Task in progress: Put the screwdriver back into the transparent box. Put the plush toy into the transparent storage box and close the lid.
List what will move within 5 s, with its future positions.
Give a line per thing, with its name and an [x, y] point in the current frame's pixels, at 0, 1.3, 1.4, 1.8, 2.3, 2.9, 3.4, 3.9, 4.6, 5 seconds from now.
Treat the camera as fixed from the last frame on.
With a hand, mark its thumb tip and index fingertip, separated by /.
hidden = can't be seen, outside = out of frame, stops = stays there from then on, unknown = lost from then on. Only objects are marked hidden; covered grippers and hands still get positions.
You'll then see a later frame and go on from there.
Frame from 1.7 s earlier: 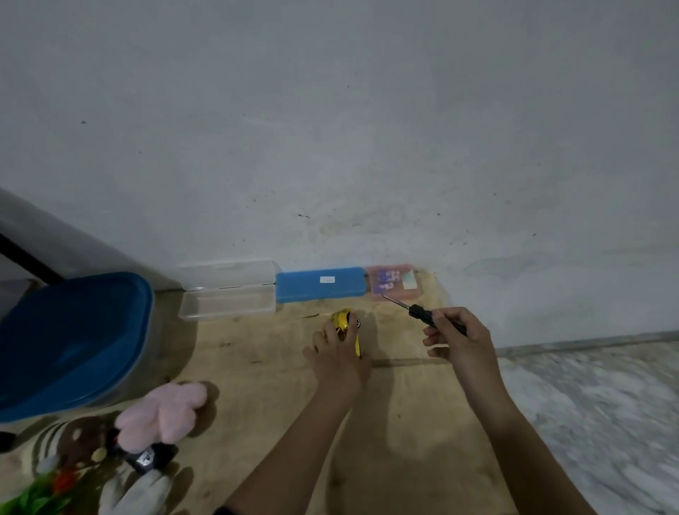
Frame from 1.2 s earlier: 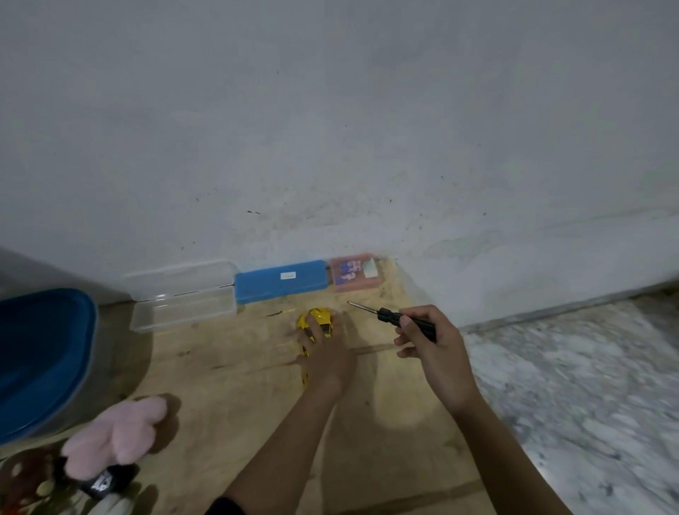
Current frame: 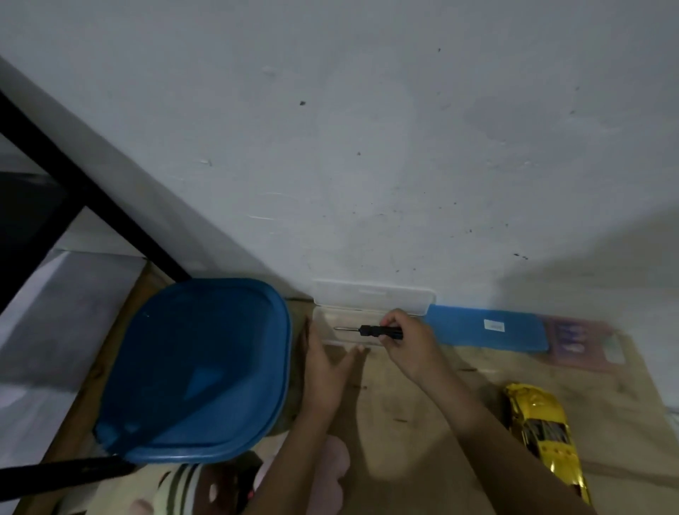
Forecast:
slim transparent hinged box: [369, 316] [368, 315] [369, 315] [368, 325] [371, 333] stops
blue storage box lid: [197, 368] [197, 368] [197, 368] [197, 368] [197, 368] [238, 358] [235, 360] [236, 354] [204, 348] [415, 462]
left hand: [361, 344]/[317, 310] [347, 323]/[321, 304] [345, 322]/[320, 304] [359, 347]/[341, 333] [149, 498]/[132, 470] [194, 448]/[161, 412] [200, 470]/[159, 389] [204, 462]/[177, 396] [202, 459]/[180, 400] [205, 452]/[165, 383]
right hand: [378, 338]/[379, 330] [381, 334]/[378, 316] [382, 339]/[378, 323] [393, 348]/[387, 333] [271, 425]/[255, 404] [270, 447]/[264, 426] [172, 434]/[183, 414] [145, 440]/[163, 421] [117, 452]/[135, 462] outside

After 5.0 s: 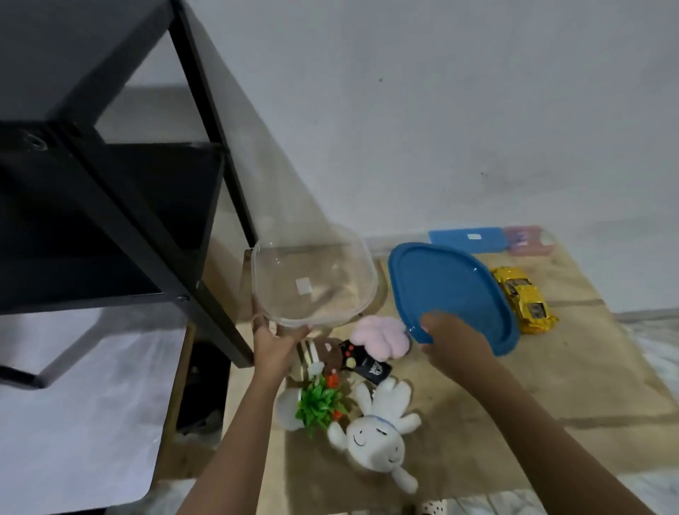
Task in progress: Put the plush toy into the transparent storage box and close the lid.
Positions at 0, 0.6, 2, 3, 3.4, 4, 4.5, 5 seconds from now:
blue storage box lid: [451, 296] [458, 326] stops
white plush dog: [379, 430] [379, 430] [379, 430] [385, 396] [414, 366] [418, 337] [327, 284] [318, 292]
pink plush flower: [380, 337] [380, 337] [369, 330] [382, 332] [413, 301] [431, 284] [386, 268] [346, 254]
brown striped plush toy: [320, 356] [320, 356] [319, 353] [318, 347] [316, 319] [320, 319] [291, 251] [287, 273]
artificial plant with orange flowers: [320, 404] [320, 404] [320, 404] [322, 403] [337, 376] [374, 382] stops
left hand: [313, 328]/[267, 297] [300, 330]/[269, 308] [327, 367]/[316, 331] [329, 363]/[315, 327] [331, 337]/[315, 305] [333, 331]/[323, 301] [301, 254]/[280, 231] [296, 279]/[291, 264]
right hand: [422, 339]/[426, 334] [422, 370]/[424, 349] [374, 415]/[347, 370] [395, 390]/[381, 353] [420, 367]/[410, 323] [428, 338]/[425, 298] [337, 282]/[331, 248] [322, 293]/[322, 260]

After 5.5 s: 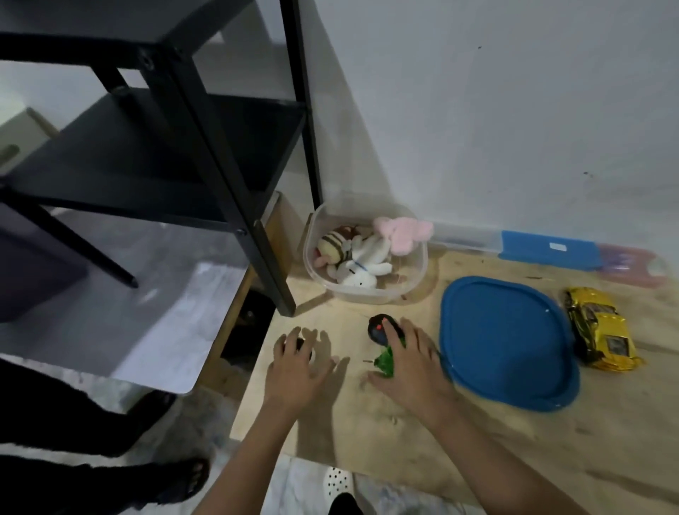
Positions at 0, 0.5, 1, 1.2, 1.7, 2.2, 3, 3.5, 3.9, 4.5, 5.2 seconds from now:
blue storage box lid: [508, 342] [508, 342] [508, 342] [508, 342] [508, 342] [508, 342] [508, 342] [508, 342] [508, 342] [508, 342] [492, 343]
artificial plant with orange flowers: [385, 362] [376, 350] [414, 357] [429, 280] [392, 260] [377, 271] [390, 245] [379, 259] [378, 262] [390, 267] [390, 267]
small white plant pot: [302, 348] [302, 347] [336, 345] [352, 273] [337, 245] hidden hidden hidden hidden [328, 261] [328, 261]
black remote control: [384, 330] [374, 331] [408, 326] [428, 251] [397, 232] [384, 251] [409, 225] [399, 246] [397, 248] [405, 258] [405, 258]
left hand: [336, 355]/[314, 332] [312, 361]/[309, 343] [359, 340]/[349, 317] [370, 266]/[355, 248] [349, 254]/[345, 237] [353, 238]/[353, 222] [358, 230]/[351, 218] [361, 232]/[354, 218] [359, 234]/[351, 221] [487, 272]/[483, 248] [441, 341]/[437, 306]
right hand: [365, 367]/[385, 315] [366, 354]/[378, 314] [395, 345]/[413, 304] [408, 273]/[432, 237] [384, 247]/[405, 233] [372, 272]/[391, 247] [396, 257]/[406, 216] [359, 261]/[395, 232] [366, 265]/[390, 236] [518, 300]/[538, 282] [547, 396]/[560, 384]

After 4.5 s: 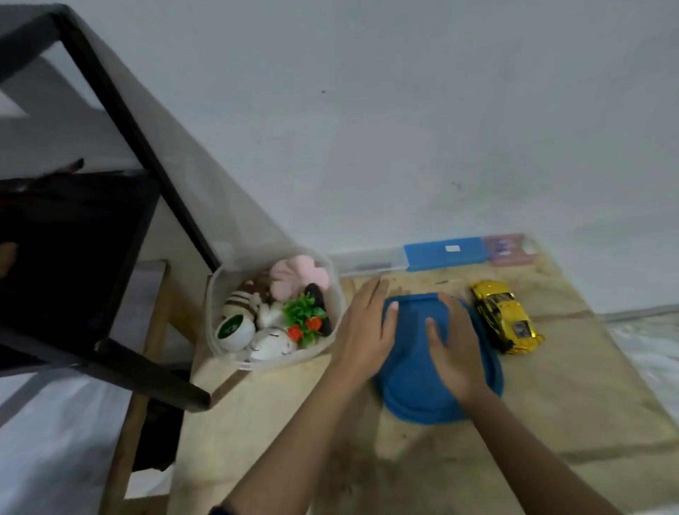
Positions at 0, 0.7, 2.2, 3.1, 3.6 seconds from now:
blue storage box lid: [433, 357] [425, 362] [280, 303] stops
left hand: [393, 304]/[385, 278] [375, 379]/[361, 344] [223, 305]/[207, 278] [246, 304]/[212, 285] [247, 304]/[216, 282]
right hand: [429, 321]/[441, 296] [481, 398]/[488, 380] [323, 284]/[324, 249] [307, 294]/[327, 263] [306, 296]/[327, 264]

